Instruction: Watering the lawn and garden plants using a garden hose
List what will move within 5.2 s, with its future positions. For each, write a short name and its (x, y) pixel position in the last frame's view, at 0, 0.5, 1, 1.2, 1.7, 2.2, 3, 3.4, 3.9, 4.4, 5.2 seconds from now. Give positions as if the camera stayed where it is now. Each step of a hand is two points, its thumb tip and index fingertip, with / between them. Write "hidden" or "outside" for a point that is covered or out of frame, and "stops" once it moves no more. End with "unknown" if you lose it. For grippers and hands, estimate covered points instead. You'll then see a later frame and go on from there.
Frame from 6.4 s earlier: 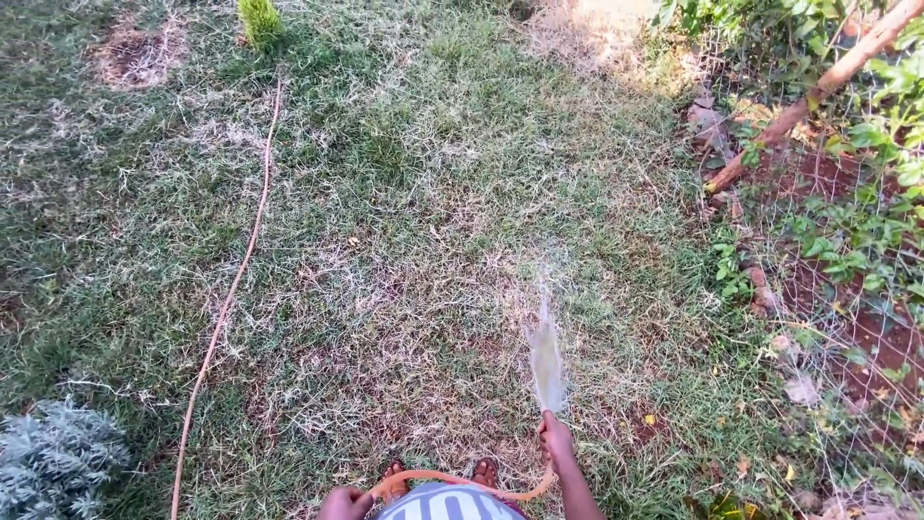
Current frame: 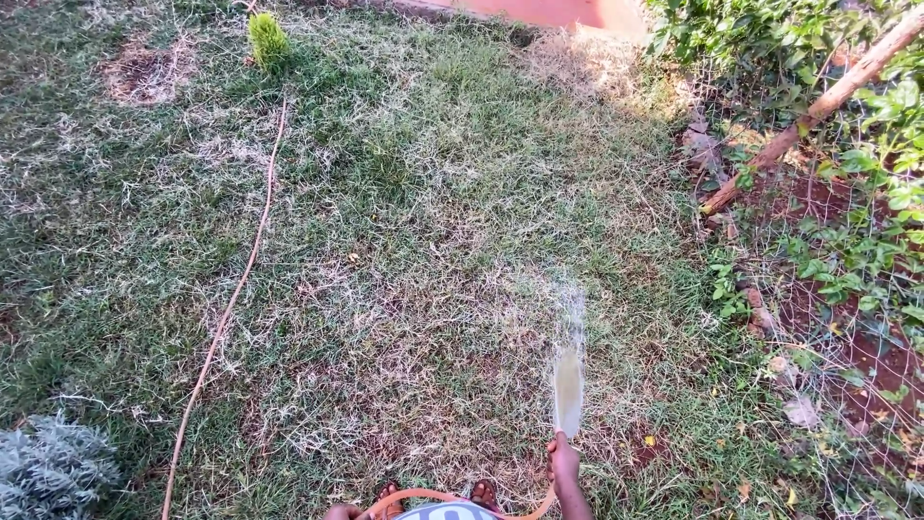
orange garden hose: (462, 501) (464, 506) (451, 493) (440, 473) (450, 455) (495, 412) (430, 282) (408, 242) (415, 244) (433, 261) (457, 263)
right hand: (558, 434)/(547, 446) (554, 437)/(544, 452) (502, 424)/(499, 444) (484, 407)/(480, 423) (478, 367)/(481, 388) (523, 342)/(526, 362) (450, 235)/(453, 252) (424, 207)/(428, 221) (447, 219)/(446, 230) (489, 238)/(482, 248) (525, 253)/(516, 260)

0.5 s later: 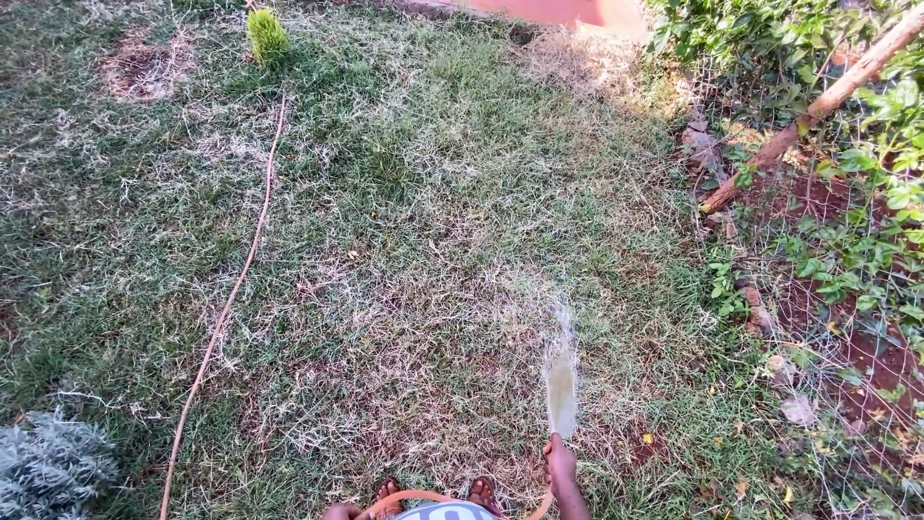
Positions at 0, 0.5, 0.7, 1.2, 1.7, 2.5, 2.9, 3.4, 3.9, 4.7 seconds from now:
orange garden hose: (462, 503) (449, 489) (439, 469) (449, 452) (494, 409) (429, 278) (407, 239) (414, 241) (432, 258) (456, 260)
right hand: (553, 434)/(542, 449) (501, 421)/(497, 441) (482, 404)/(479, 420) (476, 364)/(480, 385) (522, 339)/(525, 359) (449, 232)/(452, 249) (423, 204)/(428, 218) (446, 216)/(445, 227) (488, 235)/(481, 245) (524, 251)/(515, 257)

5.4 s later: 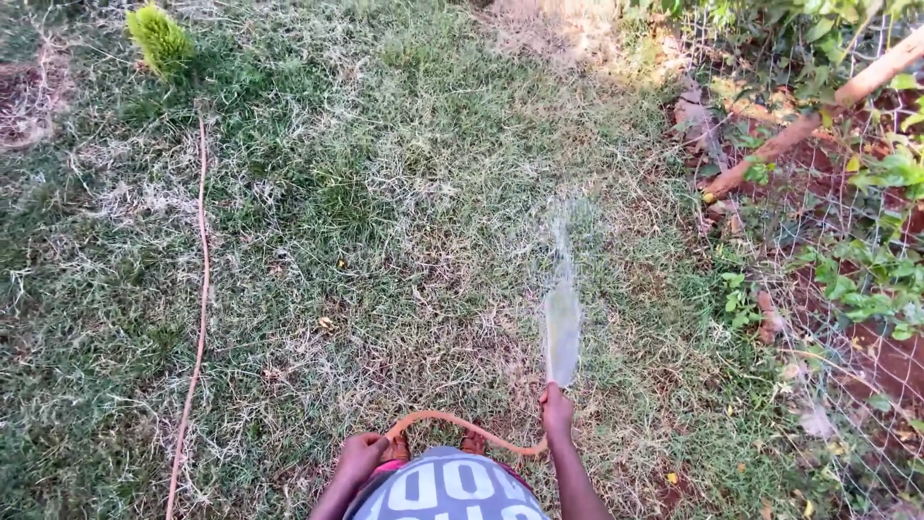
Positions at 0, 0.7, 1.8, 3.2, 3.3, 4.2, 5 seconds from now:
right hand: (549, 386)/(538, 399) (542, 374)/(533, 392) (539, 372)/(532, 388) (529, 359)/(521, 377) (520, 360)/(514, 379) (531, 369)/(524, 385) (535, 364)/(527, 380)

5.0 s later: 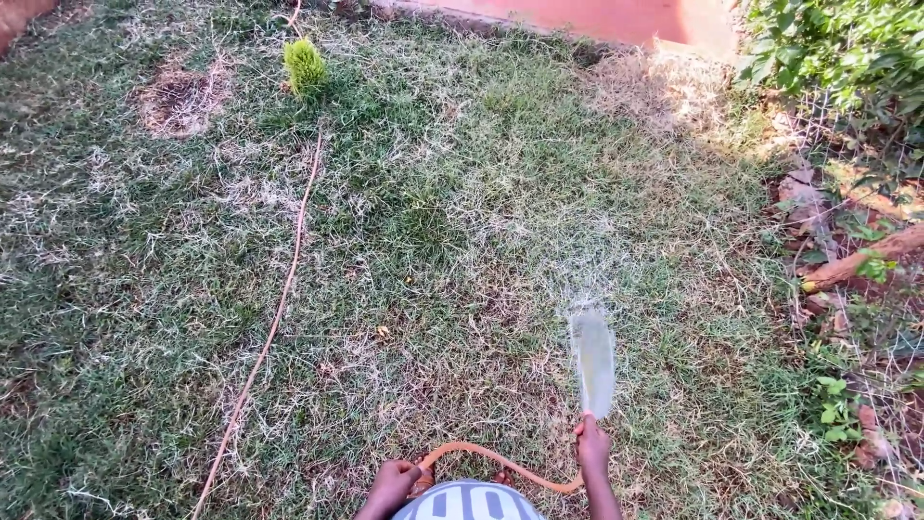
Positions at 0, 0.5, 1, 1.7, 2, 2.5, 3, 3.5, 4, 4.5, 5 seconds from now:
orange garden hose: (502, 459) (503, 456) (505, 461) (504, 473) (505, 472) (513, 477) (509, 482) (477, 445) (463, 434) (467, 441) (475, 443)
left hand: (420, 470)/(427, 479) (420, 470)/(426, 481) (423, 472)/(428, 483) (423, 472)/(431, 479) (424, 469)/(430, 479) (427, 469)/(427, 480) (426, 471)/(427, 485) (409, 472)/(414, 483) (402, 473)/(408, 484) (403, 473)/(412, 481) (409, 470)/(418, 478)
right hand: (585, 417)/(574, 431) (583, 414)/(571, 429) (588, 421)/(577, 435) (597, 435)/(583, 449) (591, 436)/(580, 451) (624, 462)/(606, 471) (605, 458)/(591, 468) (517, 404)/(514, 424) (491, 390)/(494, 410) (507, 395)/(505, 416) (516, 400)/(514, 420)

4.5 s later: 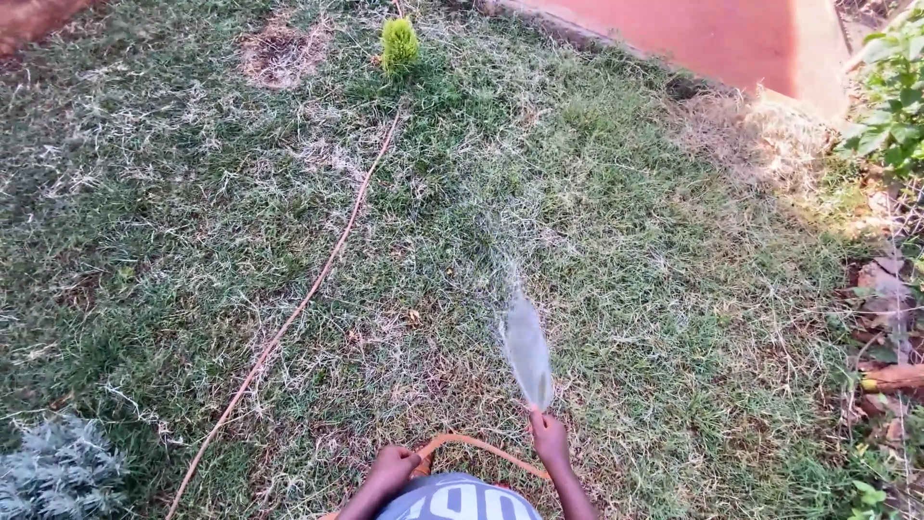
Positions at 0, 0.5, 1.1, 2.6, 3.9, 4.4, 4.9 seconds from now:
orange garden hose: (485, 446) (493, 450) (495, 466) (491, 484) (504, 416) (530, 402) (523, 332)
left hand: (419, 459)/(425, 470) (425, 458)/(431, 469) (424, 464)/(429, 475) (427, 468)/(428, 481) (426, 454)/(433, 460) (451, 443)/(454, 453) (454, 355)/(456, 364)
right hand: (533, 412)/(526, 432) (540, 419)/(535, 439) (560, 425)/(550, 445) (557, 446)/(547, 467) (572, 370)/(563, 390) (593, 352)/(585, 373) (579, 299)/(574, 315)

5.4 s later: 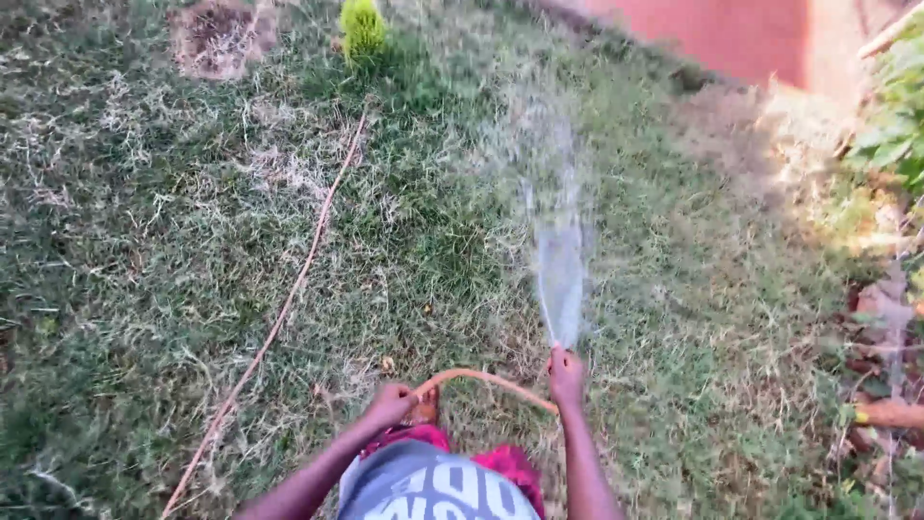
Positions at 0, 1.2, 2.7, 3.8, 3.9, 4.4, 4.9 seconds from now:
orange garden hose: (489, 378) (495, 365) (511, 392) (527, 405) (526, 404) (528, 398) (541, 396)
left hand: (414, 399)/(415, 412) (432, 384)/(435, 392) (434, 389)/(435, 399) stops
right hand: (557, 347)/(548, 370) (533, 335)/(529, 354) (595, 375)/(583, 385) (621, 403)/(606, 410) (618, 401)/(602, 410) (631, 398)/(612, 404) (666, 406)/(649, 408)

